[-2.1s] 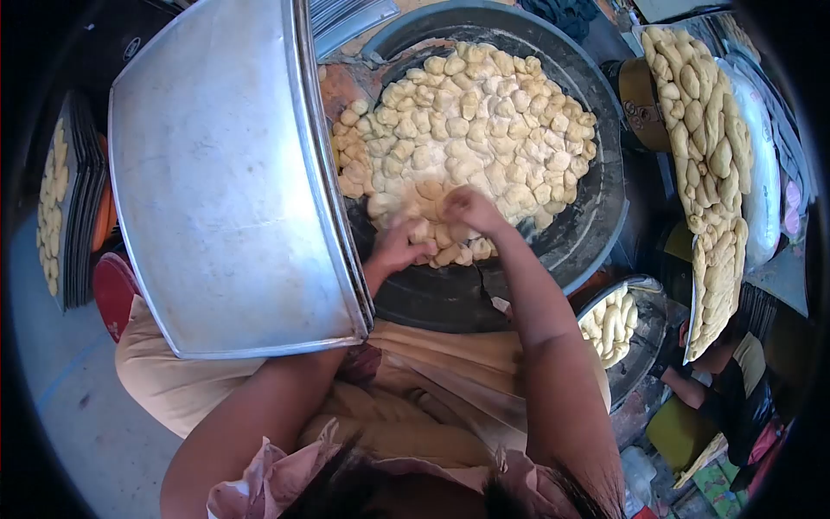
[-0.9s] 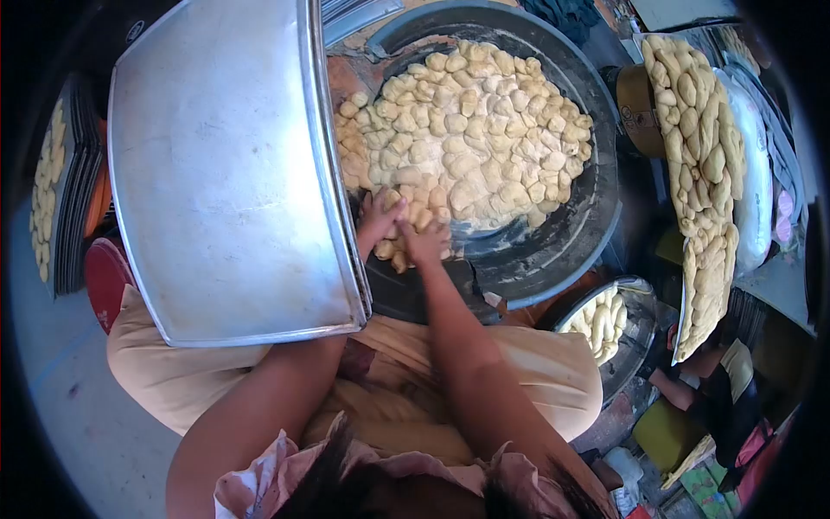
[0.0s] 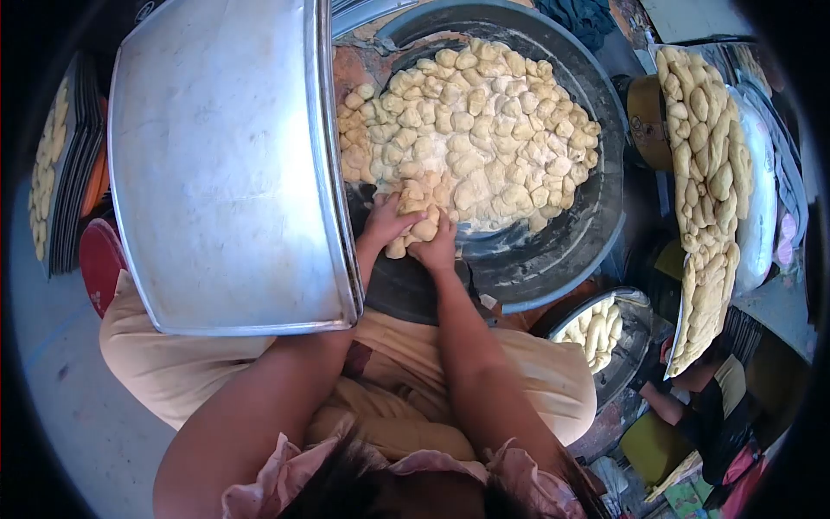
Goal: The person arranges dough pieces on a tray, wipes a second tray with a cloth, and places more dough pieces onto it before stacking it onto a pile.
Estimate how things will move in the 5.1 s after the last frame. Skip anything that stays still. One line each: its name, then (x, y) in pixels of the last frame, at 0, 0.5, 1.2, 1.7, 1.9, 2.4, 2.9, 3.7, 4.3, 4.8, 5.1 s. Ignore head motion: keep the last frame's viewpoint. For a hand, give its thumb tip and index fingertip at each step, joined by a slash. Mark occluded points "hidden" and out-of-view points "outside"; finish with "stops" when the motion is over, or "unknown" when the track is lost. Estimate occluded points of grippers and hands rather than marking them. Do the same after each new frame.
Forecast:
clump of dough pieces: (415, 214) (514, 226) (176, 200) stops
dough ball: hidden hidden hidden hidden (91, 132) (124, 66) (118, 57) (118, 62) (134, 52) (128, 59) (128, 59)
dough ball: hidden hidden hidden hidden hidden hidden (173, 69) (171, 11) (185, 6) outside outside
dough ball: hidden hidden hidden hidden hidden (138, 143) (138, 143) (138, 143) (138, 143) (136, 140) (124, 110)
left hand: (424, 217)/(403, 197) (521, 228)/(503, 202) (144, 206)/(133, 174) (103, 139)/(119, 130) (75, 134)/(95, 106) (123, 76)/(120, 50) (124, 57)/(117, 33) (150, 54)/(160, 26) (157, 46)/(169, 18) (115, 174)/(128, 137) (110, 129)/(110, 104)
right hand: (410, 248)/(439, 208) (519, 256)/(535, 191) (186, 229)/(172, 126) (142, 135)/(134, 86) (97, 156)/(77, 118) (164, 43)/(176, 2) (167, 81)/(187, 52) outside (194, 12)/outside outside (175, 66)/(202, 26)

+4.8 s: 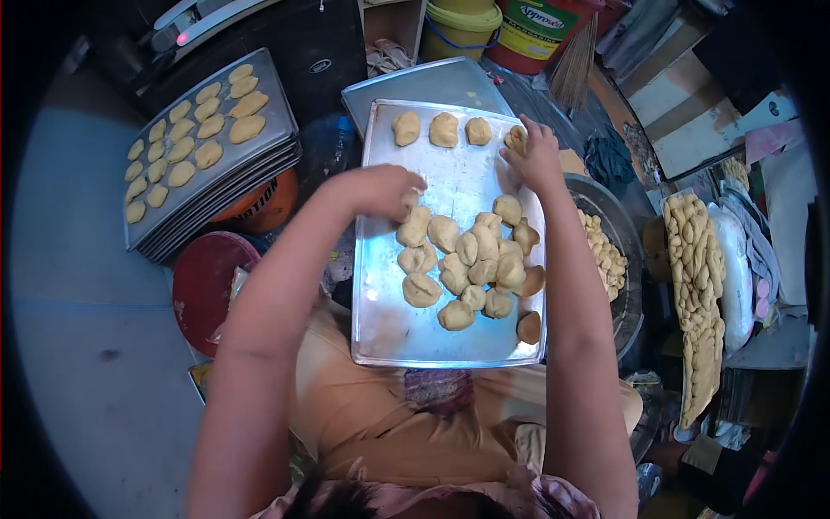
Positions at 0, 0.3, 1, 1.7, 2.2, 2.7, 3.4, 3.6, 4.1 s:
dough ball: (407, 201) (395, 168) (399, 169) stops
left hand: (404, 217)/(415, 197) (397, 178)/(394, 155) (427, 182)/(437, 159) (466, 191)/(470, 177) (471, 190)/(474, 179) (437, 253)/(446, 238) (425, 238)/(437, 205) (443, 241)/(448, 222) (464, 266)/(471, 254)
right hand: (508, 147)/(523, 120) (493, 183)/(501, 165) (475, 174)/(487, 153) (514, 184)/(518, 175) (513, 144)/(526, 127) (514, 238)/(522, 226) (475, 254)/(480, 234) (494, 248)/(494, 231) (510, 262)/(514, 248)

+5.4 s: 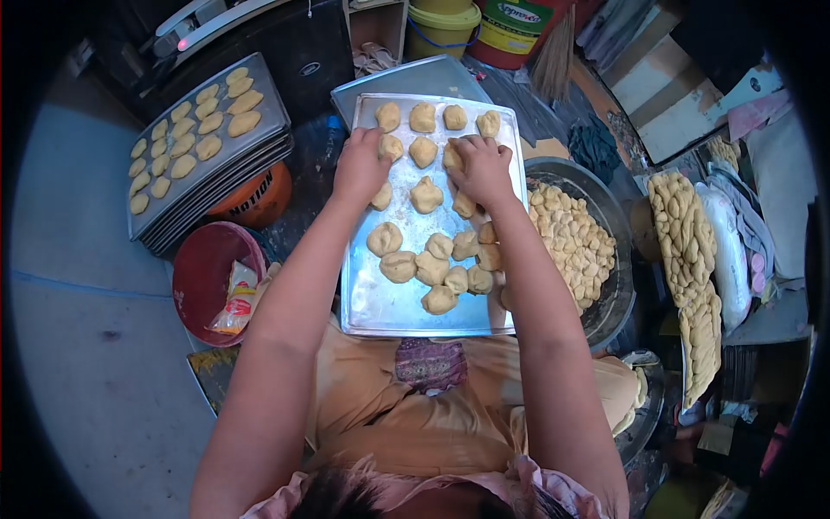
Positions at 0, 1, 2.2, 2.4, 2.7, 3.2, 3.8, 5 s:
dough ball: (398, 266) (398, 266) (398, 266) (398, 266) (398, 266) (401, 270) (386, 282) (383, 279)
left hand: (387, 156)/(382, 131) (387, 250)/(395, 233) (463, 264)/(472, 243) (461, 270)/(466, 251) (455, 300)/(452, 286) (410, 288)/(405, 268) (385, 288)/(375, 277) (453, 345)/(455, 318)
right hand: (453, 173)/(453, 142) (454, 238)/(455, 213) (490, 249)/(495, 238) (498, 247)/(505, 237) (495, 267)/(508, 247) (480, 305)/(493, 277) (421, 331)/(431, 292) (486, 312)/(494, 291)

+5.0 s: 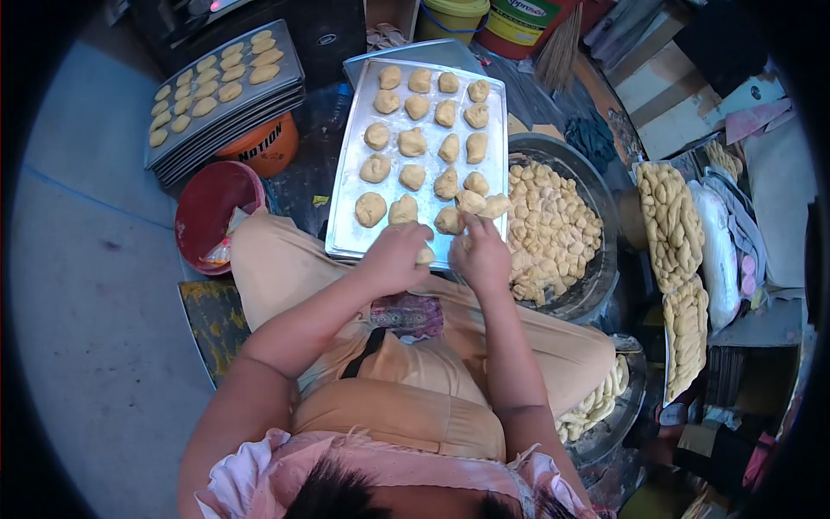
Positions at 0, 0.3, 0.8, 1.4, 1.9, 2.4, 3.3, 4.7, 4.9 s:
dough ball: (449, 221) (430, 227) stops
dough ball: hidden hidden hidden hidden (507, 251) (477, 236) stops
left hand: (425, 266)/(429, 240) (401, 218)/(397, 210) (433, 252)/(430, 232) (477, 228)/(473, 216) (528, 257)/(513, 224) (437, 239)/(442, 222) (405, 229)/(410, 207) (387, 148)/(386, 132) (383, 145)/(381, 130)
right hand: (459, 240)/(468, 222) (442, 242)/(450, 225) (469, 246)/(500, 217) (520, 246)/(533, 238) (528, 250)/(518, 230) (513, 245)/(529, 221) (468, 191)/(476, 170) (475, 134)/(491, 119) (471, 124)/(487, 105)

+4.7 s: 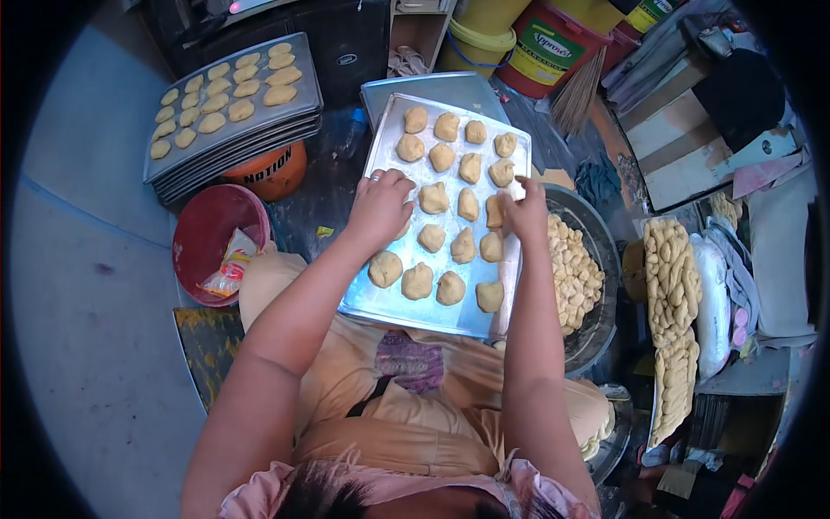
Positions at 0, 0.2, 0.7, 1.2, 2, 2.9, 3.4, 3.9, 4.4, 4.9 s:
left hand: (410, 207)/(411, 188) (406, 203)/(405, 185) (429, 252)/(435, 233) (413, 217)/(413, 195) (395, 205)/(394, 180) (399, 282)/(397, 253) (436, 264)/(435, 244) (440, 253)/(438, 234) (438, 243)/(437, 223) (435, 238)/(436, 217)
right hand: (500, 196)/(517, 179) (497, 183)/(514, 163) (490, 257)/(496, 235) (467, 250)/(468, 222) (428, 242)/(434, 223) (471, 294)/(485, 270) (475, 259)/(479, 235) (475, 214)/(479, 196) (468, 173)/(484, 155) (507, 188)/(519, 175)

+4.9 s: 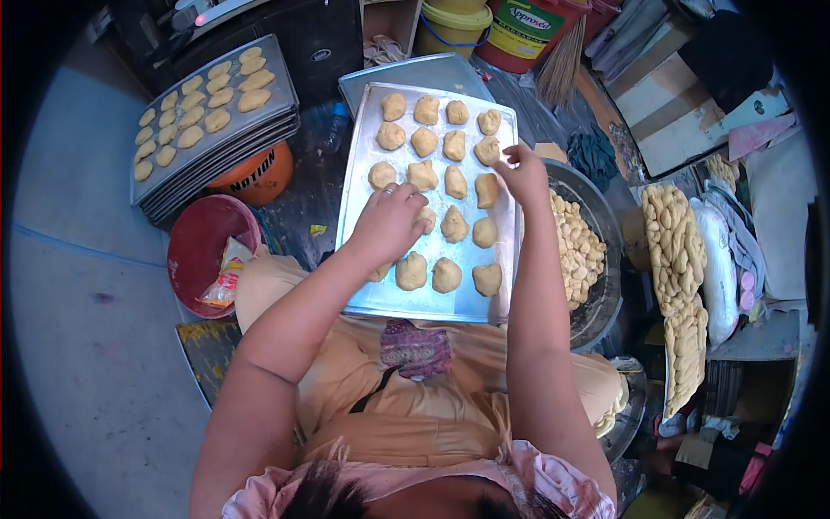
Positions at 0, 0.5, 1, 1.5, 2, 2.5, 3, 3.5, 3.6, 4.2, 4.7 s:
purple patterned cloth: (415, 349) (415, 349) (415, 349) (415, 349) (415, 349) (399, 349) (395, 350) (407, 350) stops
left hand: (423, 225)/(422, 204) (426, 231)/(423, 212) (441, 285)/(440, 269) (378, 294)/(387, 260) unknown
right hand: (495, 166)/(505, 151) (484, 228)/(497, 206) (484, 274)/(495, 266) (506, 296)/(512, 287) (471, 384)/(473, 366) (420, 398)/(415, 379) (421, 387)/(418, 369) (440, 376)/(441, 361) (436, 380)/(436, 363) (432, 376)/(429, 354) (428, 373)/(425, 350)

